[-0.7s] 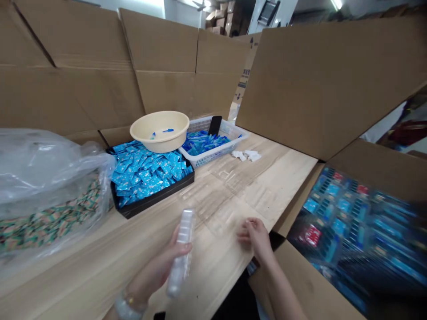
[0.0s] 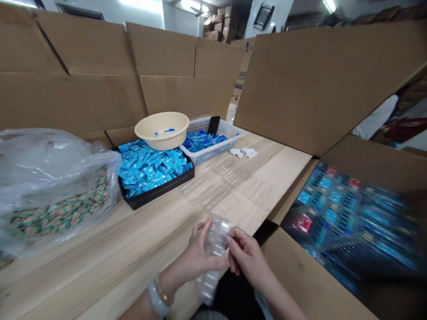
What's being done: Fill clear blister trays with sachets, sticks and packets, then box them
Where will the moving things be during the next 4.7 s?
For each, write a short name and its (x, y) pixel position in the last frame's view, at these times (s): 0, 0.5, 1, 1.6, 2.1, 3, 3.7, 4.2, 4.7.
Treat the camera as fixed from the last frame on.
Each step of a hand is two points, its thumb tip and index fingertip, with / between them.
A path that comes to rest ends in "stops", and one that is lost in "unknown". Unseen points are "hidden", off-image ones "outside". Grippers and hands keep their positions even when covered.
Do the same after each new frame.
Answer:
stack of clear blister trays: (213, 258) (176, 237) (172, 241) (172, 241) (172, 241) (171, 262) (128, 251) (156, 264) (157, 271)
clear blister tray: hidden (251, 234) (243, 221) (240, 219) (241, 219) (238, 219) stops
left hand: (226, 262)/(212, 222) (182, 233)/(174, 209) (164, 181)/(163, 180) (166, 176)/(165, 174) (202, 193)/(202, 186) (175, 258)/(177, 224) (125, 241)/(129, 225) (159, 253)/(167, 224) (153, 264)/(157, 235)
right hand: (223, 233)/(226, 243) (267, 229)/(268, 233) (241, 223)/(247, 212) (240, 220)/(245, 209) (243, 223)/(249, 212) (179, 229)/(183, 224) (182, 208)/(187, 209) (163, 233)/(166, 237) (176, 246)/(184, 250)

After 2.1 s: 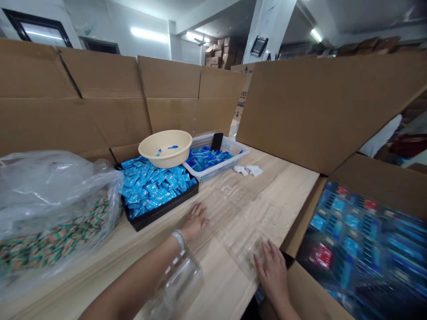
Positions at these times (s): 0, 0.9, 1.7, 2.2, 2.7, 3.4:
stack of clear blister trays: (177, 284) (174, 318) (123, 298) outside outside (186, 299)
left hand: (208, 219)/(207, 209) (179, 317)/(181, 262) (122, 287)/(127, 262) (161, 309)/(170, 262) outside/(158, 278) outside/(198, 289)
right hand: (255, 257)/(260, 243) (185, 274)/(189, 264) (187, 238)/(192, 240) (166, 279)/(169, 282) (181, 299)/(190, 303) (241, 310)/(244, 297)

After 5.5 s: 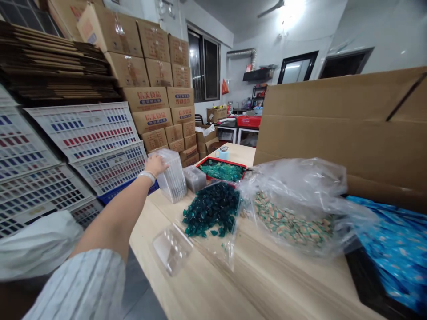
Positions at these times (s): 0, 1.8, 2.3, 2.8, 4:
stack of clear blister trays: (167, 171) outside outside hidden hidden

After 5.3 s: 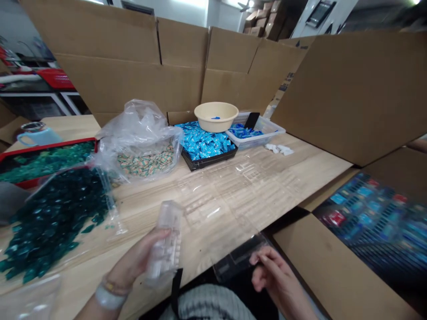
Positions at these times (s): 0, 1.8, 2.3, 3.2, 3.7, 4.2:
stack of clear blister trays: (165, 242) (108, 255) (143, 251) (144, 278) (107, 269) (64, 259)
clear blister tray: hidden (164, 202) (155, 195) (155, 195) (155, 195) hidden
left hand: (178, 230)/(184, 228) (115, 240)/(127, 235) (167, 243)/(174, 214) (169, 250)/(160, 218) unknown
right hand: (252, 251)/(253, 257) (175, 201)/(180, 203) (163, 225)/(169, 225) (172, 233)/(179, 237) (178, 228)/(184, 227) (175, 219)/(177, 224)

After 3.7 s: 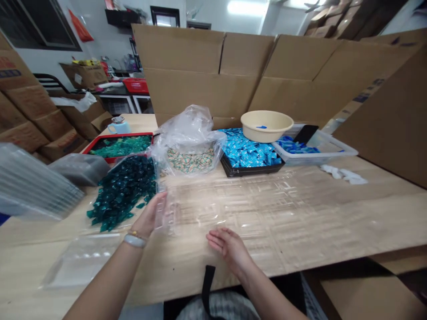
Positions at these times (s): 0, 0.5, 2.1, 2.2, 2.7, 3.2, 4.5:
stack of clear blister trays: (173, 245) (148, 224) hidden (27, 299) (2, 298) outside hidden
clear blister tray: (212, 220) (206, 217) (202, 232) (195, 234) (196, 227) (207, 218) hidden
right hand: (216, 229)/(221, 231) (215, 220)/(214, 225) (207, 268)/(190, 251) (200, 260)/(185, 248) (196, 241)/(189, 230) (192, 222)/(192, 208) (257, 148)/(254, 148)

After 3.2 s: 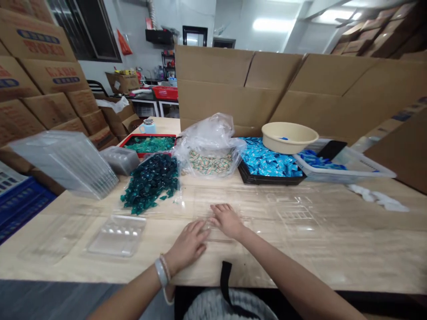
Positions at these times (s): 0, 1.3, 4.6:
handful of blue sachets: hidden (265, 157) (356, 267)
left hand: (205, 248)/(213, 232) (257, 154)/(255, 149) (367, 255)/(354, 256)
right hand: (210, 219)/(210, 206) (277, 157)/(273, 157) (415, 290)/(385, 272)

